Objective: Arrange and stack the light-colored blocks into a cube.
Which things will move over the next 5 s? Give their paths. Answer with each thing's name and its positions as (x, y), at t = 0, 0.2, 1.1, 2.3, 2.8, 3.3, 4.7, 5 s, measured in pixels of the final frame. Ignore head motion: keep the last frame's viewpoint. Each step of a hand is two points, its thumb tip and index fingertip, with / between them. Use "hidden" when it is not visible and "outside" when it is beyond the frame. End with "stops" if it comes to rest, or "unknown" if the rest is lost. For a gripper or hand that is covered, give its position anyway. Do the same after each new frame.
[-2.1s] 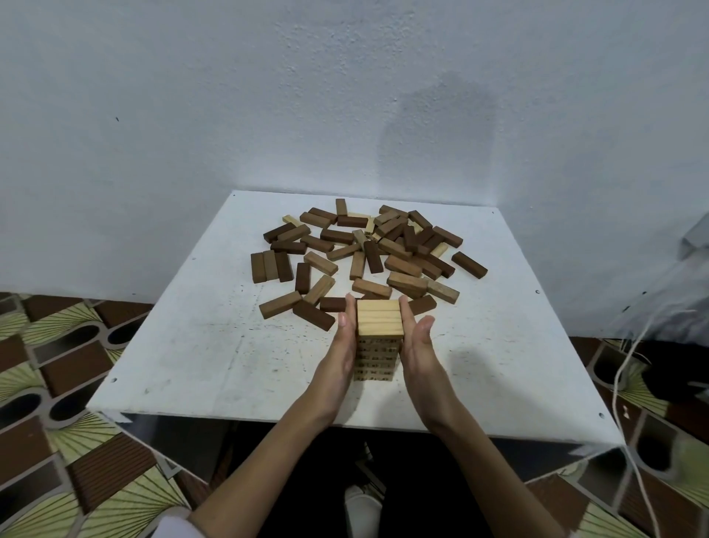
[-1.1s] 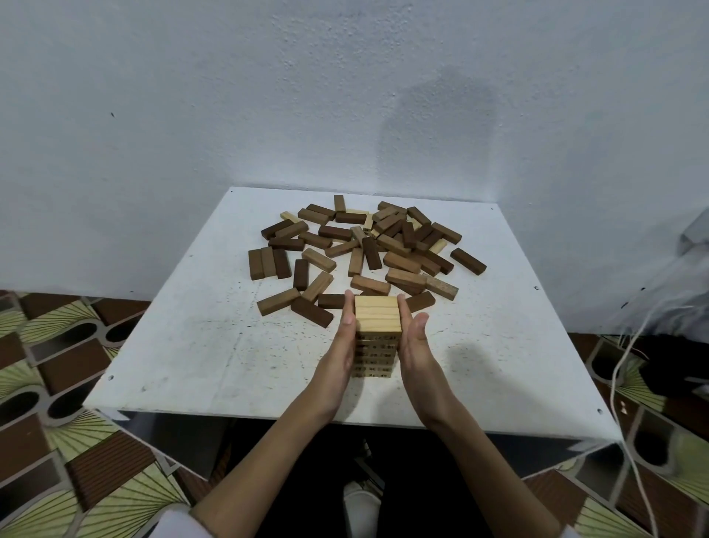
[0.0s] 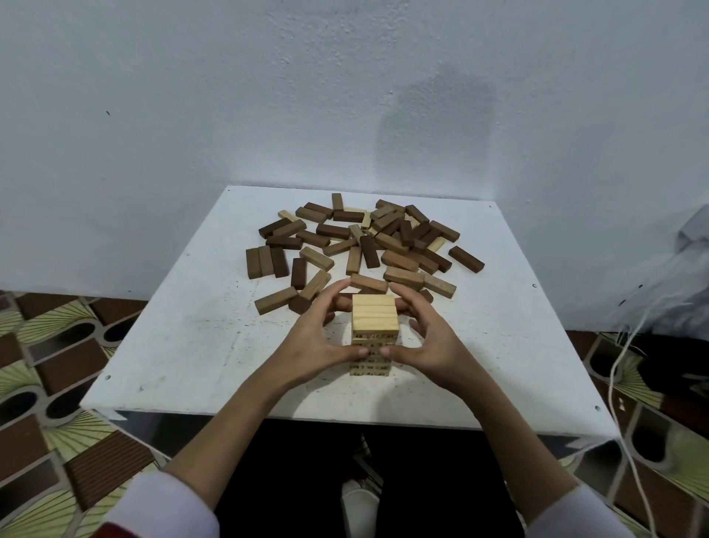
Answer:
left hand: (369, 349)/(351, 276) (372, 348)/(352, 274) (374, 343)/(351, 269) (379, 338)/(353, 264) (373, 335)/(354, 265) (384, 336)/(357, 273) (372, 362)/(350, 291) (370, 353)/(353, 287)

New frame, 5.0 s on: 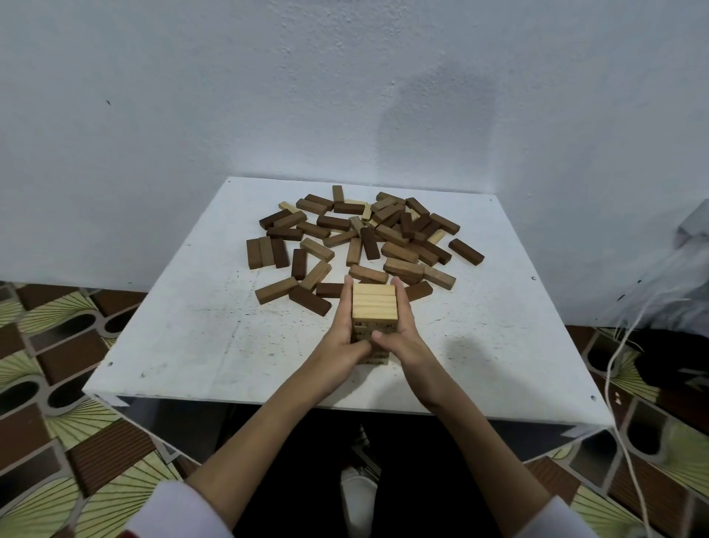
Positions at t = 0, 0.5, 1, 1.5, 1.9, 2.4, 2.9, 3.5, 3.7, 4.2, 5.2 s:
left hand: (369, 341)/(353, 277) (377, 331)/(358, 273) (372, 332)/(365, 283) (377, 334)/(356, 267) (368, 349)/(354, 274) (364, 338)/(356, 275) (332, 334)/(329, 258) (325, 235)/(337, 237) (330, 224)/(338, 224) (333, 218)/(342, 218) (347, 180)/(346, 187)
right hand: (373, 338)/(382, 279) (380, 337)/(393, 275) (382, 344)/(389, 284) (382, 343)/(390, 281) (372, 341)/(392, 278) (375, 328)/(390, 276) (421, 281)/(416, 262) (388, 226)/(378, 221) (375, 217)/(363, 216) (366, 205)/(363, 207) (352, 165)/(356, 171)

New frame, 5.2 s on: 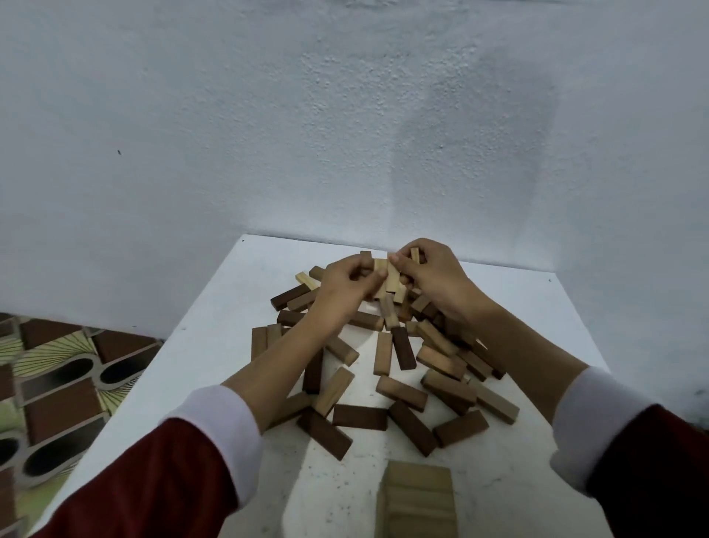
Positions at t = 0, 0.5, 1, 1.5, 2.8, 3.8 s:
set of three light wooden blocks: (387, 276) (345, 301) (293, 416) (305, 431) (332, 379) (413, 430)
left hand: (383, 272)/(380, 279) (331, 343)/(326, 306) (259, 474)/(271, 462) (267, 487)/(264, 437) (274, 506)/(274, 386) outside/(422, 418)
right hand: (390, 253)/(394, 259) (344, 340)/(322, 308) (247, 490)/(256, 437) (280, 477)/(294, 426) (284, 505)/(287, 379) outside/(439, 419)

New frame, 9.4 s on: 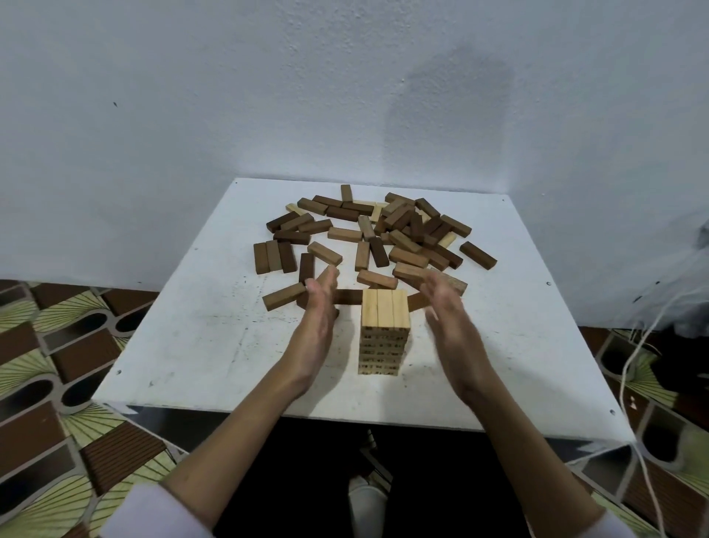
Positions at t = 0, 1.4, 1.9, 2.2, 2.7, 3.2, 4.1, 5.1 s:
set of three light wooden blocks: hidden hidden hidden hidden (375, 202) (359, 188) (309, 239) (277, 336)
left hand: (321, 268)/(344, 262) (294, 211)/(299, 212) (286, 208)/(298, 208) (289, 207)/(299, 205) (288, 206)/(293, 204) (333, 187)/(329, 187) (314, 245)/(315, 222) (265, 320)/(269, 304)
right hand: (432, 278)/(420, 259) (385, 198)/(381, 190) (373, 217)/(376, 203) (373, 221)/(378, 209) (364, 212)/(375, 211) (372, 189)/(365, 197) (315, 167)/(335, 162) (288, 331)/(292, 310)

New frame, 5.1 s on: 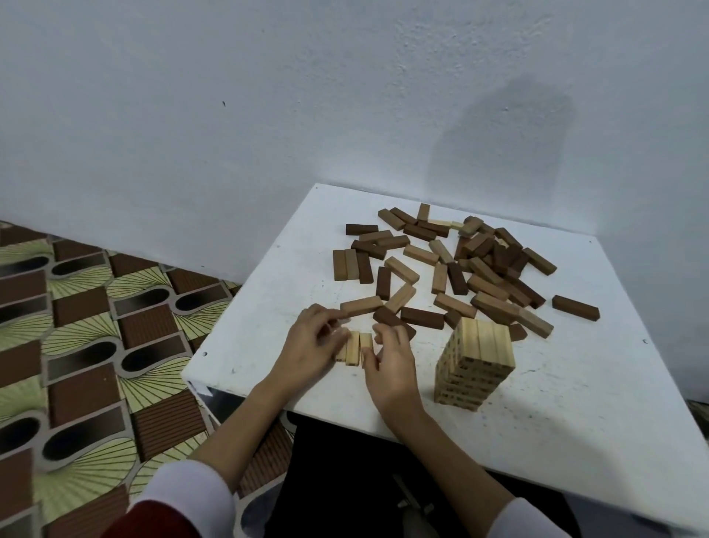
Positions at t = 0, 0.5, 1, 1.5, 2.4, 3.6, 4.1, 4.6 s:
set of three light wooden blocks: (353, 347) (359, 351) (360, 349) (361, 349) (361, 349) (361, 348) (349, 308) (454, 285)
left hand: (345, 330)/(352, 315) (344, 363)/(361, 319) (358, 361)/(365, 306) (357, 363)/(361, 305) (359, 364)/(360, 303) (361, 362)/(360, 306) (357, 326)/(338, 266) (453, 314)/(451, 222)
right hand: (365, 345)/(369, 324) (380, 363)/(362, 321) (393, 358)/(384, 329) (392, 357)/(382, 333) (389, 357)/(390, 335) (389, 354)/(389, 337) (366, 325)/(365, 287) (462, 309)/(469, 241)

